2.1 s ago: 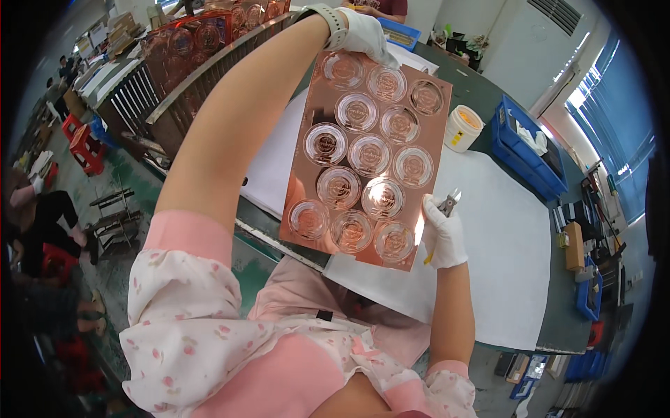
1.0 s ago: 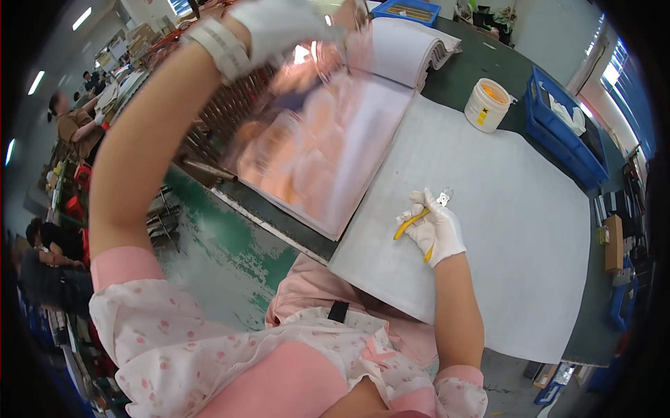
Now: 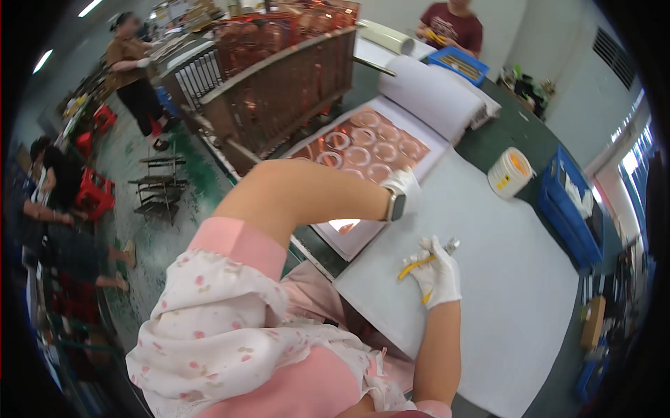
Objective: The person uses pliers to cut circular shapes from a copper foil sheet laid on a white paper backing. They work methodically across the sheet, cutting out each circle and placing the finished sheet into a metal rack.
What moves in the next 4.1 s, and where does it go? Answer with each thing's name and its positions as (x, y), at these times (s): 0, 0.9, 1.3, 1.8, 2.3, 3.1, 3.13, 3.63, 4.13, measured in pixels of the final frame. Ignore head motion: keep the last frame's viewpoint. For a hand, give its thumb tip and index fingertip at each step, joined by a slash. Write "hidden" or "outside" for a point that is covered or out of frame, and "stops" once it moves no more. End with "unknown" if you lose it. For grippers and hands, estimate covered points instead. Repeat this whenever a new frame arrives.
left hand: (405, 196)/(403, 190) (250, 33)/(251, 25) (237, 36)/(246, 31) (241, 23)/(244, 22) (251, 14)/(254, 9) (250, 21)/(254, 18) (250, 21)/(254, 18) (248, 18)/(248, 16) outside
right hand: (437, 238)/(424, 243) (450, 242)/(437, 252) (452, 243)/(438, 250) (450, 243)/(435, 252) (450, 245)/(434, 252) (452, 243)/(437, 251) (453, 244)/(437, 251) (449, 245)/(432, 253) (449, 245)/(431, 253)

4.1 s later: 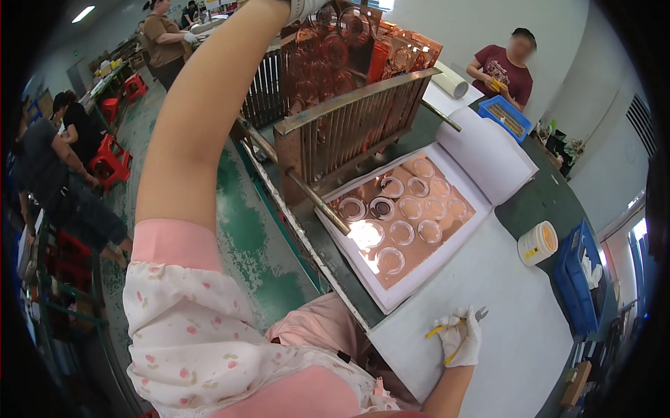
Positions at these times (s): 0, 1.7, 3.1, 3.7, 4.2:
embossed copper foil sheet: (333, 57) (517, 171) (483, 337) (480, 322) (480, 322)
yellow-handled cutting pliers: (462, 324) (498, 340) outside (501, 411) (462, 394)
right hand: (477, 309)/(460, 314) (513, 327)/(505, 322) outside/(518, 415) (514, 409)/(510, 394) (456, 381)/(461, 376)

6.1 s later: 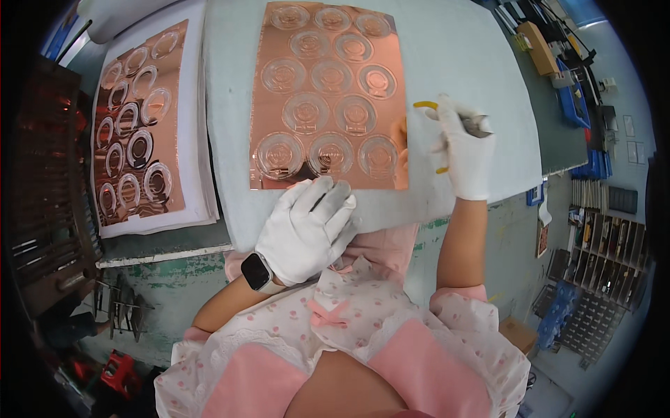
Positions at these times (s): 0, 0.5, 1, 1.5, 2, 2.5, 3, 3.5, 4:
embossed copper foil sheet: (330, 82) (330, 82) (345, 87) (347, 91) (350, 89) (348, 92) (349, 91) (349, 93) (352, 99)
yellow-handled cutting pliers: (461, 123) (373, 265) (415, 237) (439, 240) (346, 235) (347, 234) (347, 232) (349, 232) (353, 231)
left hand: (347, 226)/(349, 204) (225, 180)/(221, 139) (319, 160)/(326, 166) (334, 176)/(337, 189) (344, 194)/(328, 194) (345, 183)/(318, 207) (350, 197)/(322, 205) (350, 194)/(321, 208) (352, 195)/(319, 211)
right hand: (447, 110)/(436, 115) (364, 284)/(352, 278) (378, 254)/(380, 258) (421, 240)/(412, 243) (322, 259)/(340, 254) (321, 253)/(340, 252) (322, 250)/(334, 244) (325, 247)/(337, 236) (336, 248)/(365, 244)

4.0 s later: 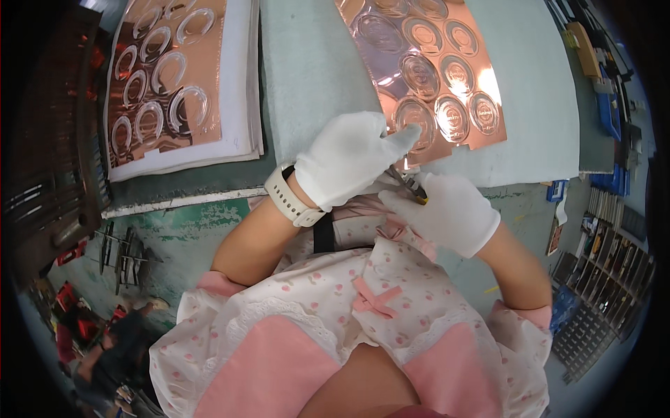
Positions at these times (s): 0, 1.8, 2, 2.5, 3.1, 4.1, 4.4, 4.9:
yellow-handled cutting pliers: (411, 186) (419, 190) (426, 183) (422, 208) (416, 199) stops
left hand: (425, 143)/(379, 158) (422, 136)/(373, 160) (419, 137)/(377, 153) (426, 150)/(399, 158) (432, 154)/(389, 160) (432, 153)/(378, 162) (421, 160)/(408, 150) (422, 157)/(407, 151)
right hand: (393, 201)/(420, 203) (419, 206)/(432, 198) (432, 194)/(448, 187) (398, 226)/(408, 217) (388, 209)/(395, 209) (389, 203)/(397, 203) (388, 203)/(397, 199) (389, 202)/(396, 197)

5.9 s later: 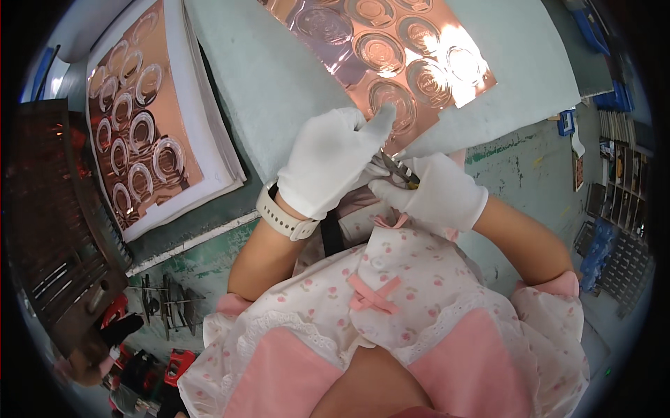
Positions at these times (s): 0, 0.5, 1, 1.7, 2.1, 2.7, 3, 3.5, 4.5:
embossed copper foil sheet: (385, 37) (384, 34) (383, 36) (383, 30) outside outside outside (336, 24) (341, 33)
yellow-handled cutting pliers: (402, 172) (400, 173) (399, 171) (398, 161) (330, 94) (333, 95) (331, 102) (371, 178) (371, 169)
left hand: (394, 120)/(360, 152) (402, 138)/(361, 151) (401, 125)/(364, 149) (373, 125)/(372, 129) (380, 123)/(381, 109) (385, 139)/(382, 107) (366, 122)/(381, 119) (348, 107)/(356, 135) (364, 122)/(353, 146)
right hand: (382, 190)/(399, 188) (378, 194)/(397, 187) (379, 189)/(396, 187) (372, 183)/(399, 190) (303, 126)/(344, 134) (331, 136)/(336, 127) (323, 138)/(338, 133) (343, 196)/(370, 207) (350, 191)/(366, 178)

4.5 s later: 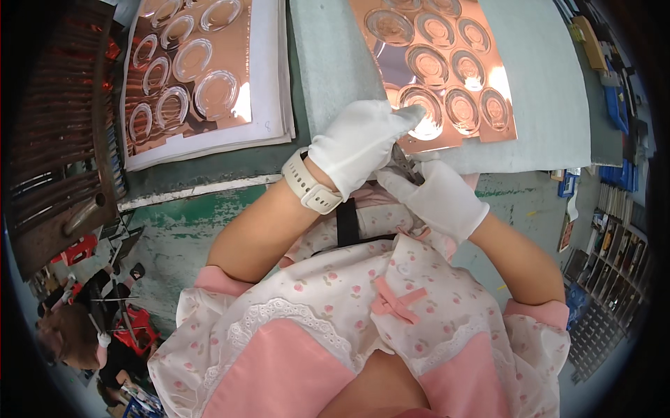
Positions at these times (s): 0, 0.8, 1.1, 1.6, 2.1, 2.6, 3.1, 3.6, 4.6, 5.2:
embossed copper foil sheet: (437, 40) (424, 77) (424, 77) (424, 77) (424, 77) (424, 77) (424, 77) (424, 77) (440, 107) (438, 106)
yellow-handled cutting pliers: (407, 167) (384, 179) (382, 181) (386, 189) (369, 191) (364, 194) (365, 205) (398, 238) (397, 217) (399, 212)
left hand: (419, 121)/(400, 140) (384, 246)/(379, 231) (403, 248)/(397, 233) (355, 170)/(408, 159) (393, 214)/(406, 190) (390, 201)/(407, 201) (373, 198)/(385, 203) (328, 154)/(350, 182) (395, 156)/(385, 196) (396, 160)/(386, 199)
right hand: (385, 181)/(397, 175) (357, 190)/(366, 207) (355, 181)/(364, 197) (359, 188)/(362, 200) (361, 213)/(347, 210) (346, 218)/(343, 222) (348, 226)/(353, 234) (383, 263)/(368, 243) (375, 240)/(384, 242) (376, 232)/(383, 232)

